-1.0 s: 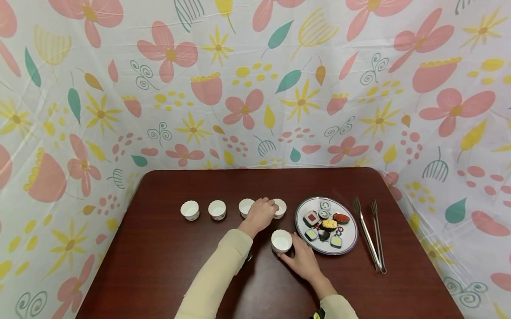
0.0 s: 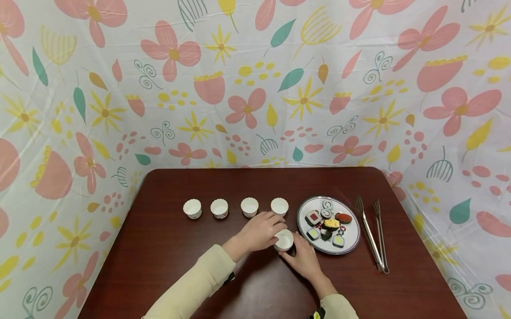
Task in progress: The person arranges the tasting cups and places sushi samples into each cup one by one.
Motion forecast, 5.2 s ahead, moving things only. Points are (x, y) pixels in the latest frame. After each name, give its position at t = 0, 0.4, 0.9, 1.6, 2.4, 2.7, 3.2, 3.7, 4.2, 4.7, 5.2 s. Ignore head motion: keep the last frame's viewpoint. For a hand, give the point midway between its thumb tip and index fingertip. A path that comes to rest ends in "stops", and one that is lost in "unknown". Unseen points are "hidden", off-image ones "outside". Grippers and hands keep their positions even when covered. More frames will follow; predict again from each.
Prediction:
white fluted paper cup: (283, 239) (283, 239) (283, 239) (281, 237) (266, 224) (249, 225) (221, 228) (202, 229) (190, 234) (187, 236) (186, 237)
left hand: (290, 233) (291, 244) (288, 248) (287, 244) (271, 232) (254, 232) (227, 235) (210, 236) (199, 241) (195, 244) (199, 239)

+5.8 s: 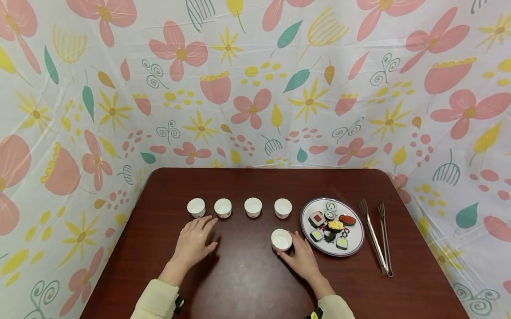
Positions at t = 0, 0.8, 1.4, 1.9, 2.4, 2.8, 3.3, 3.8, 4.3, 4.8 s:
white fluted paper cup: (281, 239) (281, 239) (281, 239) (283, 239) (282, 240) (283, 238) (285, 234) (278, 232) (250, 228) (229, 232)
left hand: (224, 231) (269, 232) (292, 243) (292, 249) (291, 249) (292, 247) (293, 243) (284, 241) (256, 236) (237, 240)

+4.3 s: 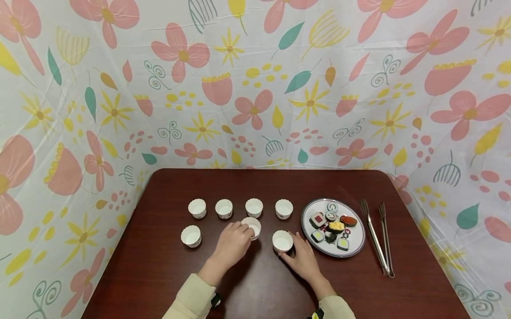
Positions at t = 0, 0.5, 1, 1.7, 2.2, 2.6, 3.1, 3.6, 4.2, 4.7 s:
white fluted paper cup: (251, 229) (230, 232) (224, 234) stops
left hand: (257, 237) (238, 240) (233, 242) (231, 242) (235, 238) (249, 233) (273, 231) (291, 241) (293, 248) (290, 250)

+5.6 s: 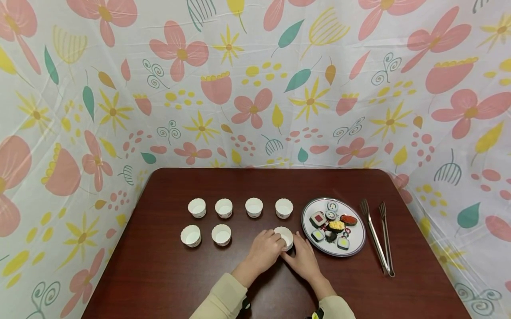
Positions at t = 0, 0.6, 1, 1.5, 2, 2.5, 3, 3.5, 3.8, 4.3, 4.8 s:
white fluted paper cup: (283, 237) (280, 230) (268, 224) (260, 231) (256, 234) stops
left hand: (292, 246) (286, 238) (277, 232) (267, 238) (264, 241) (263, 242) (262, 242) (262, 241) (255, 238) (242, 229) (226, 215)

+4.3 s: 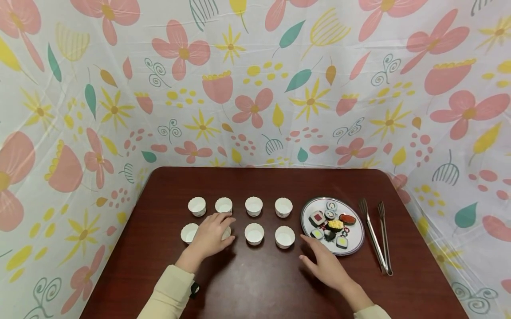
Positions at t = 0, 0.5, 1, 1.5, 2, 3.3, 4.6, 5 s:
metal tongs: (378, 235) (378, 235) (378, 235) (378, 235) (378, 235) (377, 234) (380, 223) (368, 216)
left hand: (242, 227) (226, 214) (215, 204) (209, 200) (209, 201) unknown
right hand: (309, 246) (324, 243) (350, 237) (371, 239) (386, 240) (392, 246) (398, 236) (391, 229)

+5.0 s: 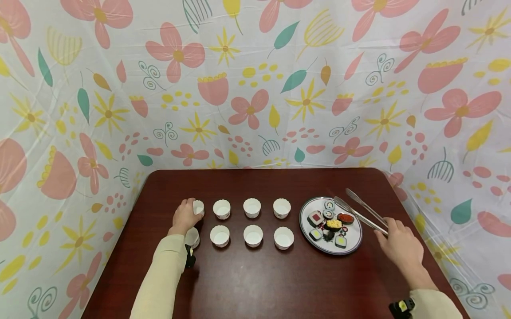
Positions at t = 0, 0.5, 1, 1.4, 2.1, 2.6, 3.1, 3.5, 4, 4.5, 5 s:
metal tongs: (366, 214) (357, 213) (353, 212) (352, 213) (353, 214) (352, 212) (346, 206) (337, 202) (320, 196) (303, 193) (282, 191)
white swirl sushi roll: (329, 206) (329, 206) (329, 206) (329, 206) (330, 205) (329, 200) (322, 195) (313, 191) (297, 187) (280, 185) (258, 186)
right hand: (389, 227) (379, 223) (373, 221) (374, 222) (374, 222) (373, 220) (367, 214) (359, 211) (341, 205) (324, 200) (302, 196)

